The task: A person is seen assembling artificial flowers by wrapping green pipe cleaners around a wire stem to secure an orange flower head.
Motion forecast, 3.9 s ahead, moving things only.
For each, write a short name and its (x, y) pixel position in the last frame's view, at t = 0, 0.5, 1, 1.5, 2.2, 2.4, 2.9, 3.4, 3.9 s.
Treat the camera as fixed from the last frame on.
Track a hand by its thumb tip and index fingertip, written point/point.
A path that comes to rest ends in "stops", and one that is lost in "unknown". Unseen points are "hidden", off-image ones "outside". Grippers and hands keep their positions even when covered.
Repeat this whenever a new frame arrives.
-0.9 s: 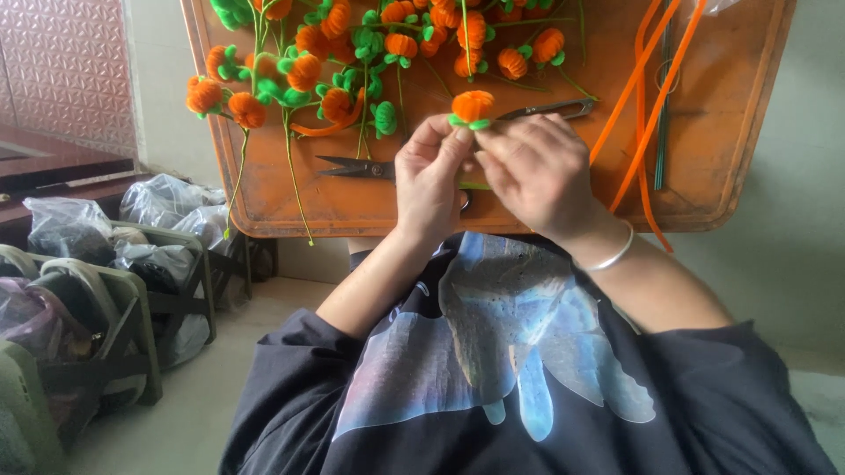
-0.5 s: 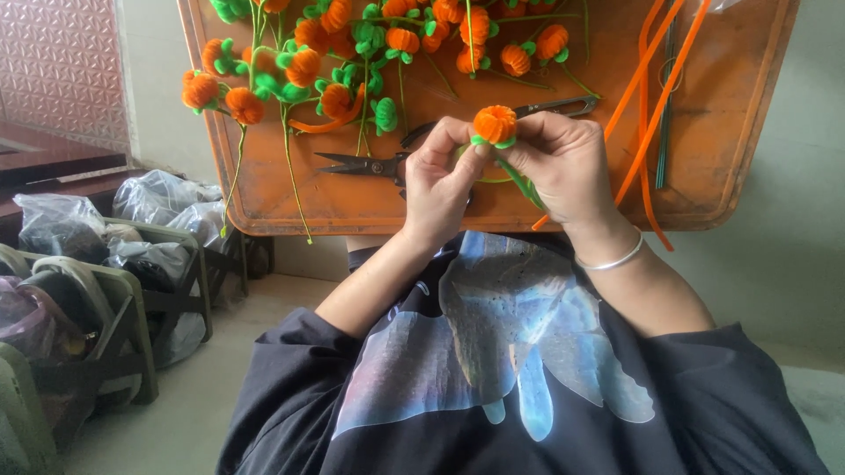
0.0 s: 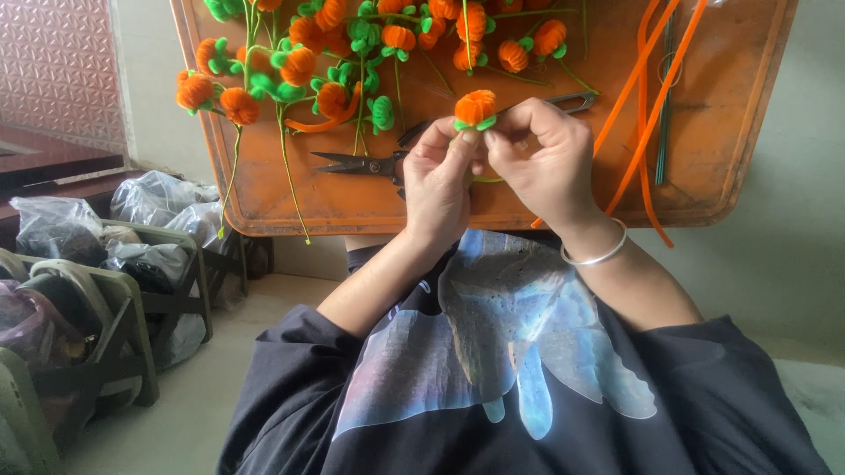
orange pipe-cleaner flower on wire stem: (475, 111) (471, 110) (485, 128) (458, 106) (490, 118) (494, 114) (485, 132) (480, 137) (491, 126)
left hand: (469, 131)/(476, 128) (469, 128)/(475, 129) (477, 136)/(477, 133) (460, 122)/(462, 128) (482, 135)/(486, 137) (487, 136)/(482, 137) (478, 144)/(474, 139) (481, 151)/(477, 145) (491, 146)/(486, 145)
right hand: (486, 127)/(491, 132) (479, 135)/(486, 138) (480, 134)/(492, 136) (471, 120)/(482, 133) (488, 116)/(485, 122) (494, 112)/(494, 121) (482, 130)/(490, 136) (476, 145)/(490, 142) (483, 137)/(497, 136)

